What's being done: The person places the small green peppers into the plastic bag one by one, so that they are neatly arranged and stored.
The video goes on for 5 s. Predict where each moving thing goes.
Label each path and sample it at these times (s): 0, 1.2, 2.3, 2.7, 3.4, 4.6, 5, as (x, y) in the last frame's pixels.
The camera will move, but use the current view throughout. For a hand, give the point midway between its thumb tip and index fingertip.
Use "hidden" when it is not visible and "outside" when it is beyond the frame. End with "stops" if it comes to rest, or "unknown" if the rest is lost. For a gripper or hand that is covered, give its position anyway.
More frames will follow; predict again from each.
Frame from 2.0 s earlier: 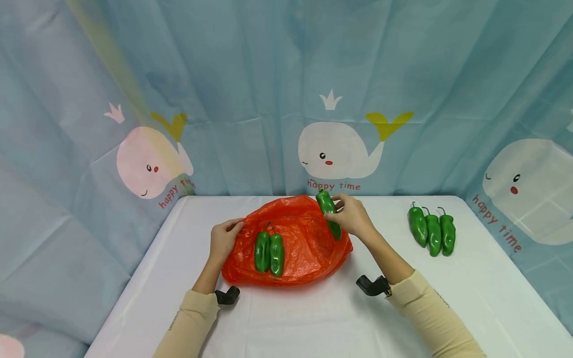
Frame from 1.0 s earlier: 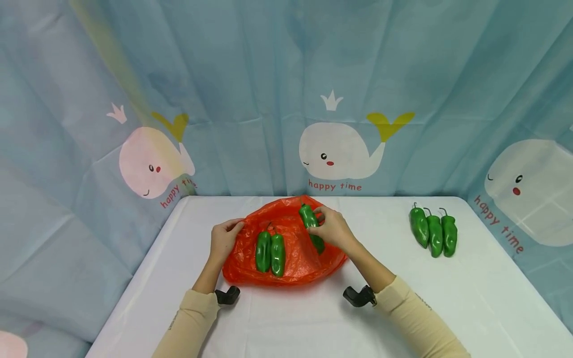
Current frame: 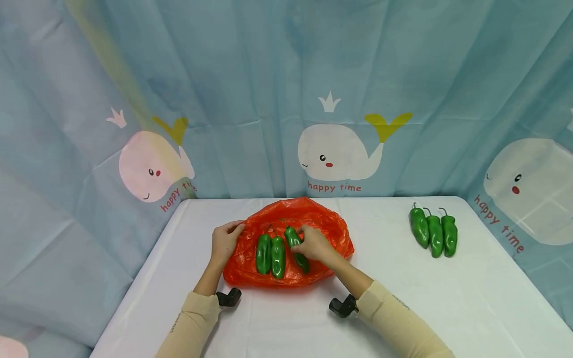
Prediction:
right hand: (288, 244) (285, 241) (323, 216) (347, 204) (373, 203) (408, 216) (412, 218)

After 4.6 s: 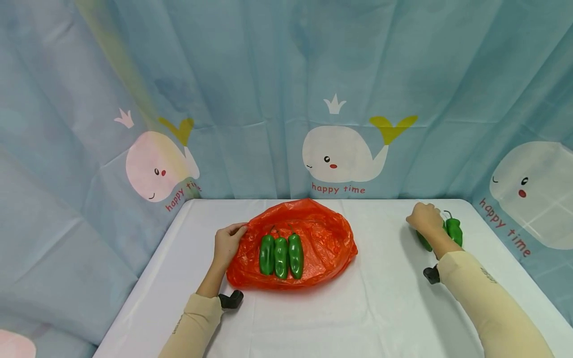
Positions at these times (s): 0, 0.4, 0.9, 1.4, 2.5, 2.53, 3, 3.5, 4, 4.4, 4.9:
small green pepper: (424, 230) (424, 230) (420, 229) (419, 229) (417, 230) (417, 230) (414, 228) (411, 224) (408, 221) (406, 218) (398, 217)
right hand: (412, 218) (416, 220) (416, 218) (416, 219) (413, 217) (412, 217) (409, 221) (407, 218) (406, 209) (402, 208) (392, 205)

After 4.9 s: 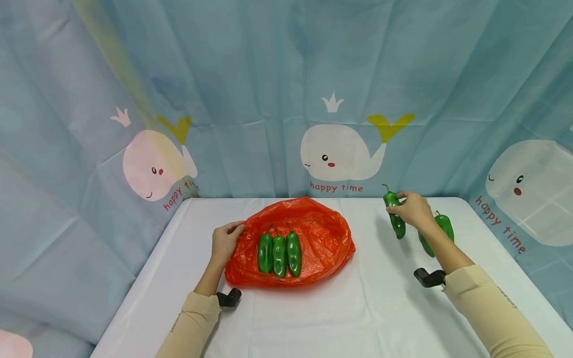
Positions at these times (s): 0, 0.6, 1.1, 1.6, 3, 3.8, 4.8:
small green pepper: (395, 215) (381, 209) (368, 206) (355, 206) (326, 220) (316, 235) (310, 252)
right hand: (390, 203) (375, 198) (362, 194) (349, 195) (318, 210) (306, 225) (299, 244)

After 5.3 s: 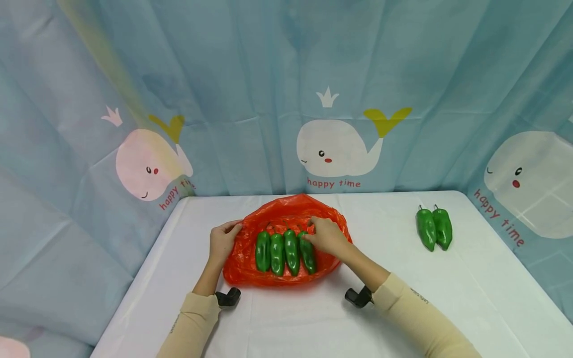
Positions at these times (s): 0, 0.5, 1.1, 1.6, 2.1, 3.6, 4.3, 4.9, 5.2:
right hand: (300, 233) (325, 215) (359, 207) (385, 204) (406, 208) (420, 226) (421, 228) (418, 229) (416, 230)

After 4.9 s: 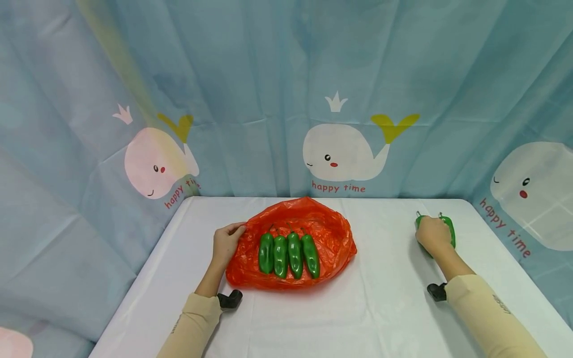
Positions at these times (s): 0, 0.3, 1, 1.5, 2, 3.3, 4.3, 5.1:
small green pepper: (425, 236) (424, 235) (421, 233) (415, 231) (413, 229) (395, 215) (371, 206) (344, 206)
right hand: (423, 235) (421, 236) (417, 236) (416, 230) (413, 227) (394, 211) (369, 203) (340, 202)

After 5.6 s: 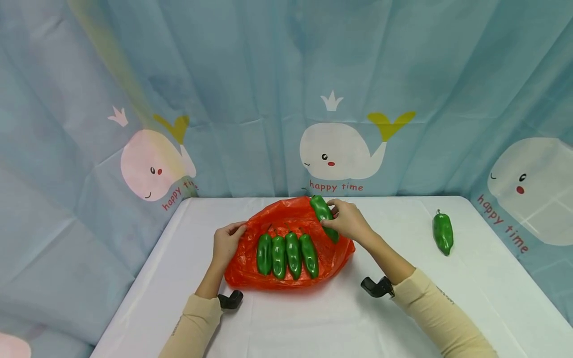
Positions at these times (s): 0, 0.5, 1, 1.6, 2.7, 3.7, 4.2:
small green pepper: (325, 219) (319, 231) (319, 239) (319, 245) stops
right hand: (319, 214) (312, 227) (311, 235) (310, 243) (346, 206) (397, 201) (418, 208)

